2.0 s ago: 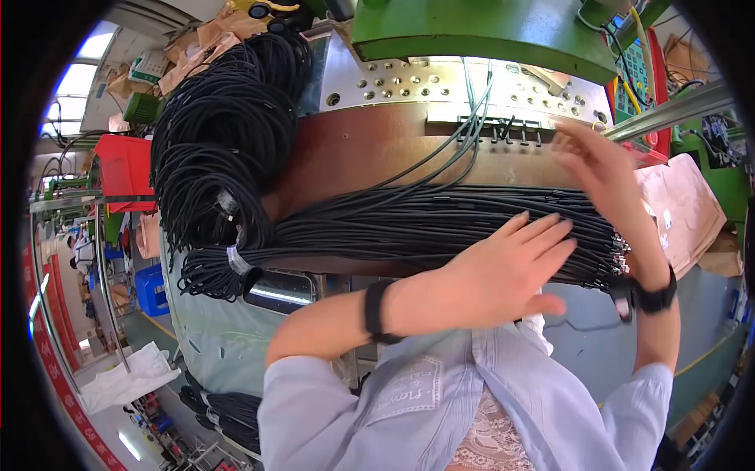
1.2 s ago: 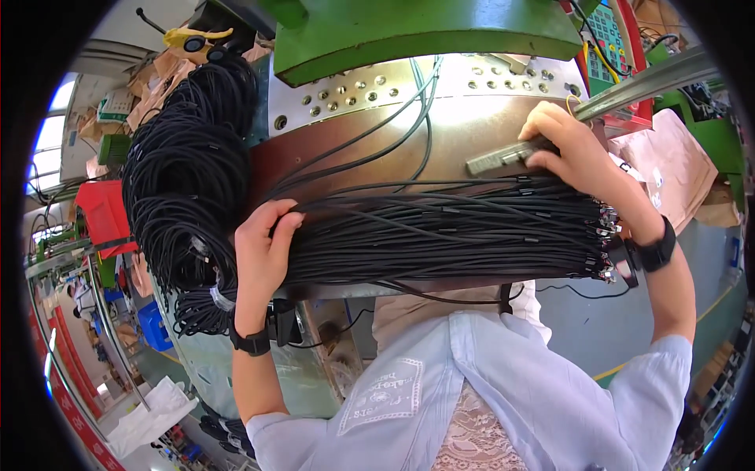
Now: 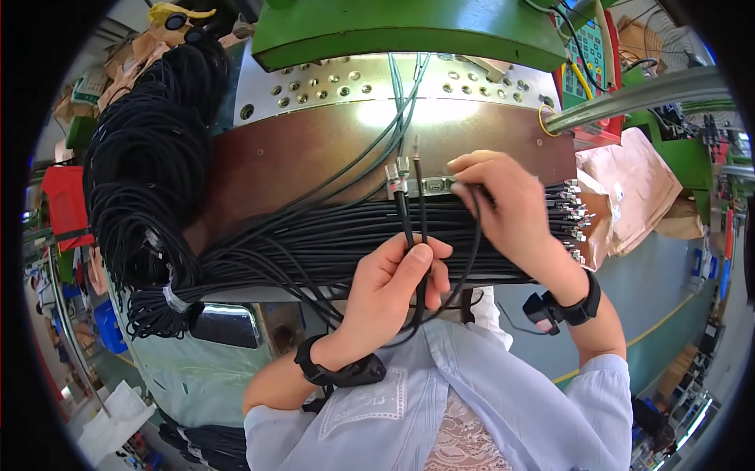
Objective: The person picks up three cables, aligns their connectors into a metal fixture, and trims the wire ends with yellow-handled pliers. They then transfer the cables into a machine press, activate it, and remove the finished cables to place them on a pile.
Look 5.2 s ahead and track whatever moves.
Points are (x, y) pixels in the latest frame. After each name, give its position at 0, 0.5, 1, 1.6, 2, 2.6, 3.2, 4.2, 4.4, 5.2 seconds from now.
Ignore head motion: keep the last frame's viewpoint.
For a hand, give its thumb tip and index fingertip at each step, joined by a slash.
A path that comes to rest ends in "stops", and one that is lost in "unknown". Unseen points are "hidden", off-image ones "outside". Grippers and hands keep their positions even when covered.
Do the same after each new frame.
bunch of black cables: (419, 235) (425, 230) (430, 232) (433, 233) (443, 230) (449, 224) (483, 243) (456, 247) (465, 244) (474, 233)
single black cable with connector: hidden hidden hidden hidden hidden hidden (228, 174) (394, 156) (379, 148) (409, 161)
left hand: (425, 244)/(447, 251) (421, 247)/(451, 260) (426, 243)/(454, 260) (429, 247)/(456, 264) (411, 229)/(452, 232) (449, 237)/(476, 262) (232, 182)/(317, 198) (402, 175)/(427, 186) (395, 160)/(416, 170) (422, 178)/(425, 176)
right hand: (469, 186)/(471, 179) (453, 190)/(453, 182) (454, 190)/(454, 184) (462, 180)/(459, 172) (467, 191)/(470, 183) (495, 187)/(487, 172) (509, 185)/(514, 178) (503, 193)/(500, 178) stops

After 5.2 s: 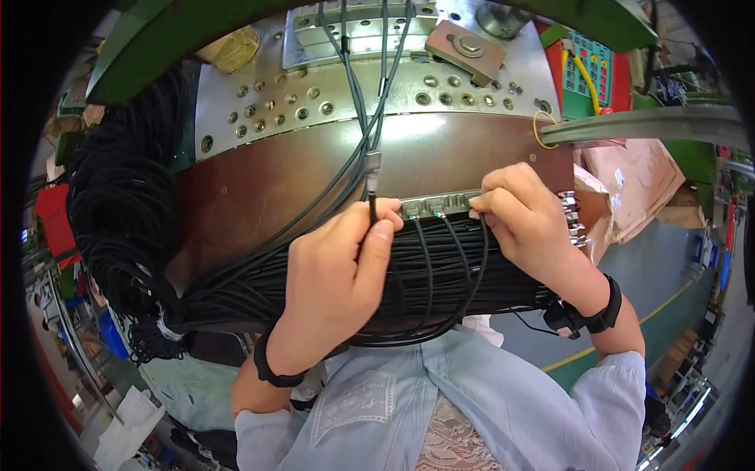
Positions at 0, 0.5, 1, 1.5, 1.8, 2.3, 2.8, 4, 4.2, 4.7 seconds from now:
yellow-handled pliers: (576, 77) (565, 68) (663, 216) (475, 364) (413, 357) (411, 371) (384, 329) (587, 63) (584, 73) (584, 73)
single black cable with connector: (373, 203) (106, 312) (376, 264) (369, 300) (354, 322) (325, 333) (321, 309) (413, 279) (445, 263) (628, 341)
left hand: (387, 224)/(392, 217) (152, 300)/(224, 306) (404, 288)/(427, 254) (387, 335)/(394, 278) (360, 355)/(360, 297) (328, 357)/(336, 314) (322, 340)/(332, 297) (422, 302)/(450, 280) (454, 290)/(473, 284) (403, 351)/(392, 341)
right hand: (488, 214)/(483, 201) (583, 84)/(588, 75) (669, 211)/(667, 194) (486, 346)/(477, 321) (468, 325)/(410, 328) (452, 379)/(389, 354) (432, 315)/(362, 313) (583, 61)/(594, 46) (605, 74)/(617, 60) (655, 301)/(661, 293)

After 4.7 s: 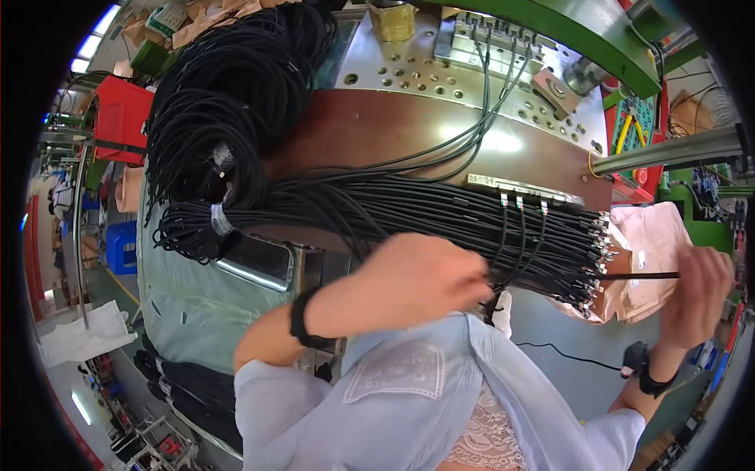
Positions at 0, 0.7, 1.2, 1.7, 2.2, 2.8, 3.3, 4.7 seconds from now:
metal fixture bar: (525, 188) (525, 188) (525, 188) (525, 188) (525, 194) (515, 197) (510, 197) (501, 197)
bunch of black cables: (520, 241) (520, 241) (520, 241) (520, 241) (512, 248) (521, 249) (521, 251) (508, 258)
left hand: (470, 286)/(461, 277) (311, 185)/(309, 175) (308, 184)/(308, 178) (357, 198)/(355, 193) (477, 188)/(475, 176) (476, 187)/(479, 177) (474, 180)/(474, 170) (335, 161)/(367, 194)
right hand: (669, 268)/(673, 247) (332, 194)/(337, 181) (567, 190)/(566, 183) (618, 246)/(624, 235) (572, 225)/(579, 217) (555, 213)/(562, 206) (556, 217)/(560, 206) (532, 198)/(525, 180)

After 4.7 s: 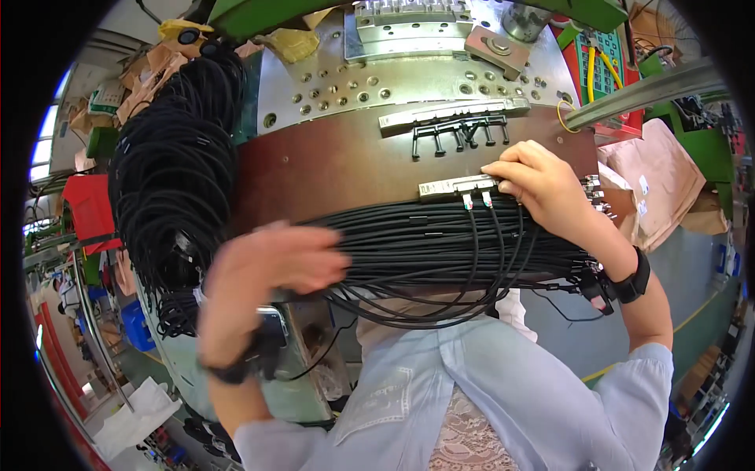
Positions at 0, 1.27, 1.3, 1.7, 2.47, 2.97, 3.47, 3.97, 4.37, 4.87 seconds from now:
metal fixture bar: (474, 185) (422, 28) (422, 29) (428, 30) (421, 24) (417, 21) (414, 18) hidden hidden hidden
bunch of black cables: (500, 245) (429, 103) (429, 103) (434, 101) (428, 102) (430, 93) (422, 129) stops
black plastic molding runner: (460, 132) (460, 132) (460, 132) (460, 132) (460, 132) (460, 132) (460, 132) (460, 132) (460, 132) (477, 148)
left hand: (275, 225)/(324, 240) (386, 42)/(394, 24) (384, 47)/(391, 29) (387, 47)/(385, 31) (384, 36)/(372, 18) (367, 39)/(361, 5) (338, 310)/(337, 297) (335, 292)/(333, 278) (391, 346)/(394, 317) (417, 271)/(379, 192)
right hand: (507, 183)/(494, 164) (451, 30)/(458, 27) (450, 31)/(458, 26) (451, 37)/(463, 14) (443, 38)/(458, 27) (458, 35)/(462, 7) (562, 286)/(566, 265) (558, 279)/(558, 260) (625, 238)/(631, 220) (533, 139)/(510, 116)

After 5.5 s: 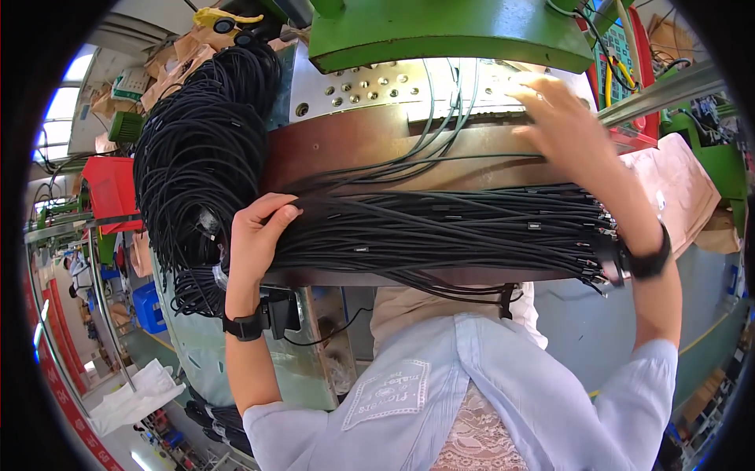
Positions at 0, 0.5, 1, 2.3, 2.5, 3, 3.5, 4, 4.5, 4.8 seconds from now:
metal fixture bar: (478, 113) (520, 132) (496, 182) (489, 183) stops
bunch of black cables: (436, 212) (497, 219) (530, 229) (450, 212) (449, 211) (472, 217) (478, 215) (486, 210) (480, 224) (491, 224)
left hand: (296, 211)/(299, 199) (475, 232)/(456, 211) (534, 248)/(549, 265) (445, 210)/(477, 228) (444, 210)/(476, 227) (479, 237)/(499, 262) (477, 221)/(507, 244) (499, 226)/(525, 255) (492, 241)/(512, 241) (446, 189)/(491, 212)
right hand: (535, 122)/(529, 100) (539, 139)/(535, 128) (532, 179)/(521, 162) (485, 187)/(492, 183) (484, 188)/(488, 183) (525, 196)/(521, 183) (507, 189)/(509, 181) (503, 188)/(507, 180) (544, 185)/(541, 177) (536, 190)/(530, 185)

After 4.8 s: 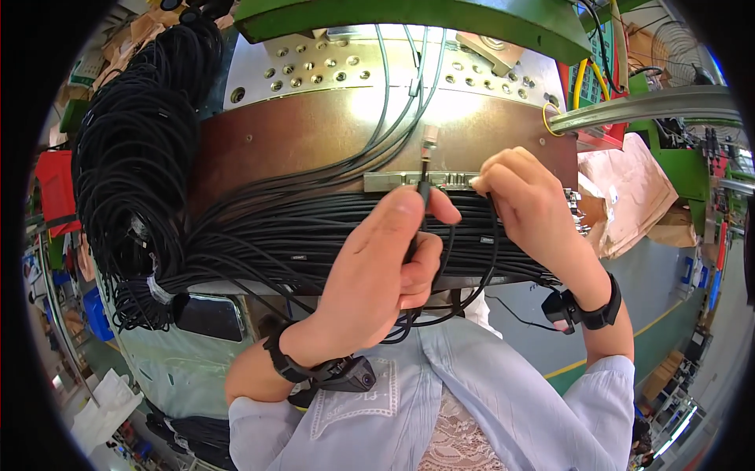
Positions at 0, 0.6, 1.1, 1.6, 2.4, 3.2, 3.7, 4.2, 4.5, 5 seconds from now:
metal fixture bar: hidden hidden hidden outside (418, 49) (435, 105) stops
metal fixture bar: (446, 181) (451, 182) (455, 181) (453, 184) (453, 184) (448, 182) (439, 104) (426, 34) (418, 1) (424, 5)
bunch of black cables: (407, 106) (407, 106) (407, 106) (414, 81) (402, 177) hidden hidden hidden hidden hidden
bunch of black cables: (448, 233) (474, 232) (472, 233) (472, 243) (472, 243) (454, 246) (385, 75) (374, 64) (403, 76) (408, 75)
black plastic molding runner: hidden hidden hidden hidden (427, 74) (445, 118) stops
left hand: (397, 191)/(449, 218) (499, 259)/(499, 297) (399, 146)/(415, 177) (417, 28)/(449, 48) (400, 204)/(426, 241) (78, 237)/(92, 234) (405, 13)/(418, 32) (378, 8)/(400, 31) (369, 8)/(366, 14) (383, 15)/(372, 8)
right hand: (496, 191)/(491, 185) (514, 191)/(518, 185) (504, 195)/(516, 191) (502, 65)/(503, 59) (469, 81)/(475, 68) (484, 174)/(472, 150) (464, 4)/(466, 17) outside/(457, 21) (450, 13)/(453, 16) (468, 23)/(466, 3)

